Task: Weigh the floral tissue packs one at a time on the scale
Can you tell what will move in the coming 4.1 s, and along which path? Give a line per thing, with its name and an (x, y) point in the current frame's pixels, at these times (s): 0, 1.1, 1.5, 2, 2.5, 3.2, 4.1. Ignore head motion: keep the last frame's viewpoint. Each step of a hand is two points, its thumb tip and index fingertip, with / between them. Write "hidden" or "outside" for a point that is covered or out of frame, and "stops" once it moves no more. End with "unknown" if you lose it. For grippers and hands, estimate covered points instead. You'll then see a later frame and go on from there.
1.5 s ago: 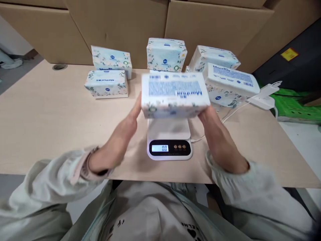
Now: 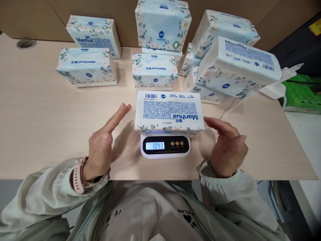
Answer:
floral tissue pack: (169, 112) (169, 112) (108, 95) (87, 87) stops
floral tissue pack: (154, 70) (154, 70) (154, 70) (154, 70) (154, 64) (81, 92) (81, 92)
left hand: (110, 132)/(125, 108) (128, 139)/(130, 112) (86, 110)/(74, 85) (80, 97)/(29, 52) (126, 51)/(142, 52) (122, 122)/(127, 98) (120, 117)/(131, 97)
right hand: (240, 136)/(208, 121) (229, 131)/(203, 118) (133, 115)/(129, 99) (146, 68)/(144, 52) (177, 62)/(169, 56) (224, 120)/(214, 102) (228, 119)/(206, 109)

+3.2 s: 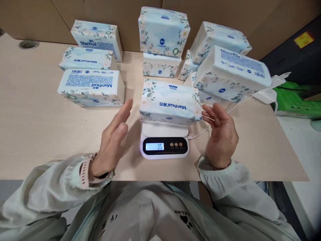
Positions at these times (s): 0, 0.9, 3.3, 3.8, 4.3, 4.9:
floral tissue pack: (164, 32) (164, 32) (164, 32) (164, 33) (180, 42) (168, 107)
left hand: (124, 122)/(130, 99) (122, 118)/(133, 99) (125, 54)/(111, 25) (147, 29)/(158, 39) unknown
right hand: (221, 122)/(211, 105) (224, 121)/(203, 112) (185, 41)/(197, 33) unknown

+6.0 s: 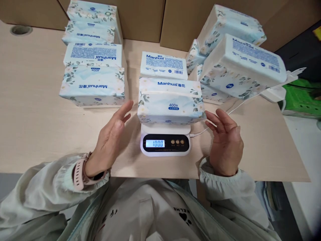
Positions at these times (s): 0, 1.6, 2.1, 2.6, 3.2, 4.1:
floral tissue pack: (171, 100) outside (72, 29) stops
floral tissue pack: (164, 67) (164, 67) (164, 67) (164, 71) (175, 107) (175, 105)
right hand: (238, 123)/(216, 111) (126, 26)/outside (144, 26)/(145, 17) (179, 59)/(183, 55) (201, 133)/(210, 100) (213, 119)/(209, 116)

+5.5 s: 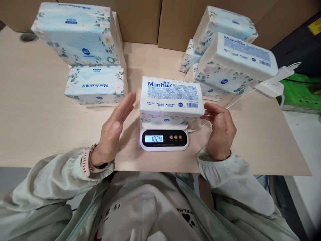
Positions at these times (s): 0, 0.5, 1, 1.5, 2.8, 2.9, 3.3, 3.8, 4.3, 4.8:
floral tissue pack: (172, 100) (172, 100) (171, 101) (105, 53) (69, 56) stops
floral tissue pack: (236, 63) (236, 63) (236, 63) (236, 63) (198, 72) (174, 92) (174, 96) stops
left hand: (111, 125)/(131, 94) (116, 122)/(132, 95) (121, 126)/(137, 97) (74, 95)/(64, 59) (149, 104)/(156, 61) (142, 122)/(145, 78) (134, 121)/(133, 87) (123, 114)/(133, 87) (127, 116)/(134, 89) (139, 125)/(141, 96)
right hand: (216, 115)/(205, 105) (214, 115)/(203, 105) (212, 116)/(198, 106) (150, 105)/(142, 73) (220, 118)/(222, 78) (197, 128)/(201, 91) (219, 112)/(215, 89) (225, 108)/(209, 93) (222, 107)/(205, 94) (227, 106)/(209, 107)

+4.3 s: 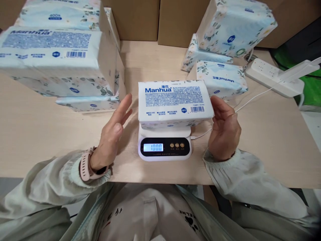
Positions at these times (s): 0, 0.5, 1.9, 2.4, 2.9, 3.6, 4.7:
floral tissue pack: (175, 103) (175, 103) (167, 56) (155, 59) stops
floral tissue pack: (221, 79) (221, 79) (221, 79) (221, 79) (216, 75) (172, 109) (171, 107)
left hand: (121, 128)/(128, 96) (134, 137)/(136, 105) (146, 72)/(139, 31) (159, 66)/(143, 33) unknown
right hand: (231, 114)/(211, 98) (237, 114)/(215, 114) (178, 71)/(187, 82) (180, 71)/(181, 59) (267, 71)/(239, 68) (216, 120)/(208, 92) (234, 111)/(216, 104)

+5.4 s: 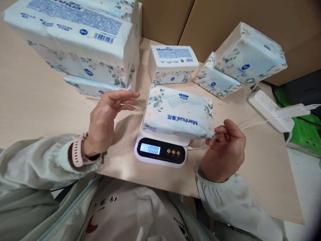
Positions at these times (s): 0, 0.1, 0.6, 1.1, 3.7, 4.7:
floral tissue pack: (250, 55) (250, 55) (250, 55) (250, 55) (271, 73) (173, 109)
left hand: (108, 102)/(130, 96) (109, 102)/(130, 95) (113, 105)/(133, 97) (124, 117)/(137, 102) unknown
right hand: (234, 133)/(224, 123) (239, 134)/(225, 123) (238, 135)/(226, 123) (234, 133)/(225, 122) (313, 155)/(260, 98) (236, 131)/(218, 122)

